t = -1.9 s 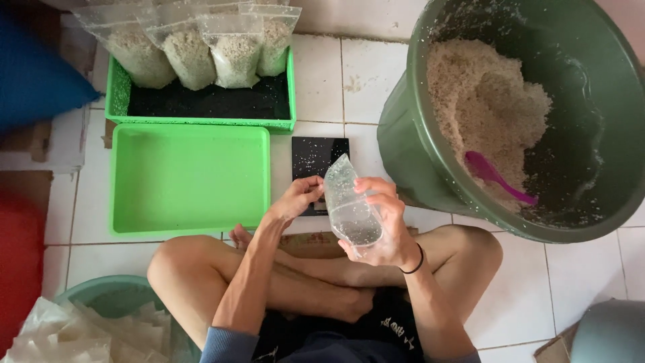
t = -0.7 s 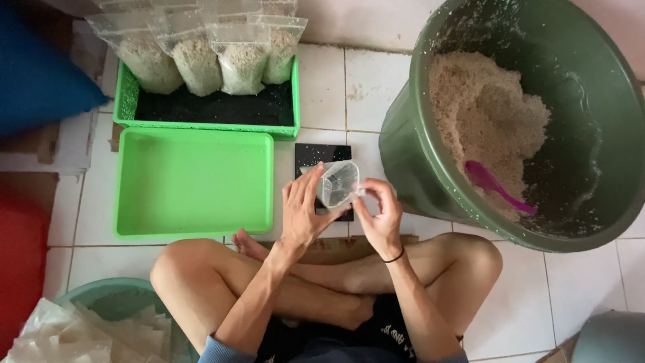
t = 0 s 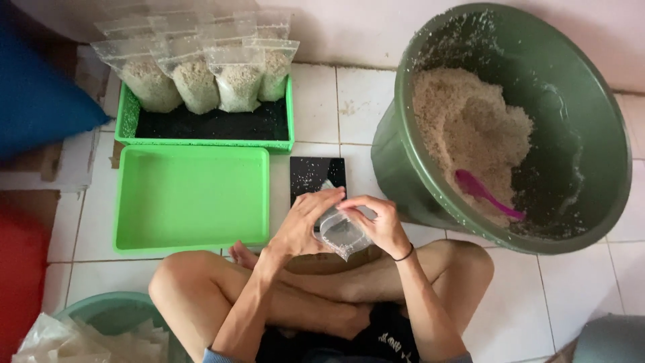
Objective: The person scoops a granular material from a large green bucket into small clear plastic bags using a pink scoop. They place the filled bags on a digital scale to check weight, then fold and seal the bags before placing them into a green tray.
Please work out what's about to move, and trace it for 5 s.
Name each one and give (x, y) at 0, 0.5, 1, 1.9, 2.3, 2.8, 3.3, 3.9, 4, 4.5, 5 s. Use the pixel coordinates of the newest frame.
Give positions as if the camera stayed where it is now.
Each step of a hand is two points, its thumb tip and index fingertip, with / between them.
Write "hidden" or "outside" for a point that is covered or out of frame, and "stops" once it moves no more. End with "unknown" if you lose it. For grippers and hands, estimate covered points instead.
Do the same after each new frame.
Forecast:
small clear plastic bag: (341, 228) (330, 212) (390, 175) (499, 137) (497, 136) (496, 135) (498, 139) (491, 134) stops
pink plastic scoop: (483, 193) (483, 193) (483, 193) (483, 193) (472, 193) (486, 176) (492, 170) (541, 150) (565, 139) (566, 134) (560, 136)
left hand: (344, 251)/(345, 194) (341, 238)/(323, 190) (417, 209)/(373, 130) (501, 171)/(485, 105) (493, 171)/(490, 104) (502, 167)/(486, 101) (504, 173)/(486, 111) (498, 167)/(479, 102) (501, 169)/(480, 103) (508, 173)/(475, 103) (505, 171)/(473, 105)
right hand: (341, 211)/(337, 207) (354, 208)/(349, 202) (451, 198)/(450, 174) (488, 197)/(504, 203) (473, 203)/(479, 199) (491, 177)/(504, 182) (489, 170)/(513, 184) (549, 159)/(556, 186) (579, 155)/(577, 181) (581, 157)/(561, 179) (565, 160)/(573, 174)

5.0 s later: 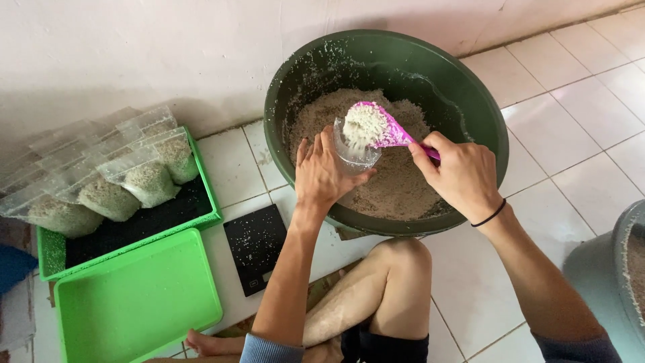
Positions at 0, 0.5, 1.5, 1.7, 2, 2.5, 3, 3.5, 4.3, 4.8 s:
pink plastic scoop: (390, 132) (384, 134) (416, 130) (426, 159) (416, 159) (390, 176) (387, 172) (391, 167) (395, 126) (392, 137)
right hand: (411, 146)/(429, 154) (407, 150)/(428, 159) (429, 140)/(439, 146) (433, 159)/(448, 161) (425, 154)/(436, 157) (388, 174)/(403, 166) (391, 166)/(414, 171) (401, 161)/(428, 168) (423, 142)/(418, 158) (414, 151)/(425, 157)

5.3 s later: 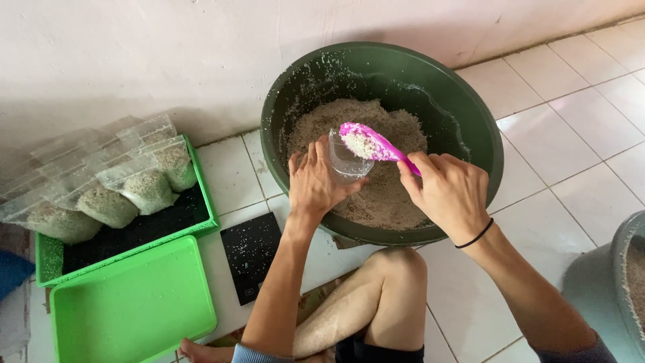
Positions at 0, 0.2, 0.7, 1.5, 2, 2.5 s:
pink plastic scoop: (379, 146) (376, 147) (397, 119) (391, 173) (383, 177) (386, 172)
right hand: (400, 167)/(414, 167) (400, 168)/(410, 165) (420, 141)/(421, 138) (406, 167)/(411, 173) (387, 170)/(410, 176) (394, 164)/(417, 170)

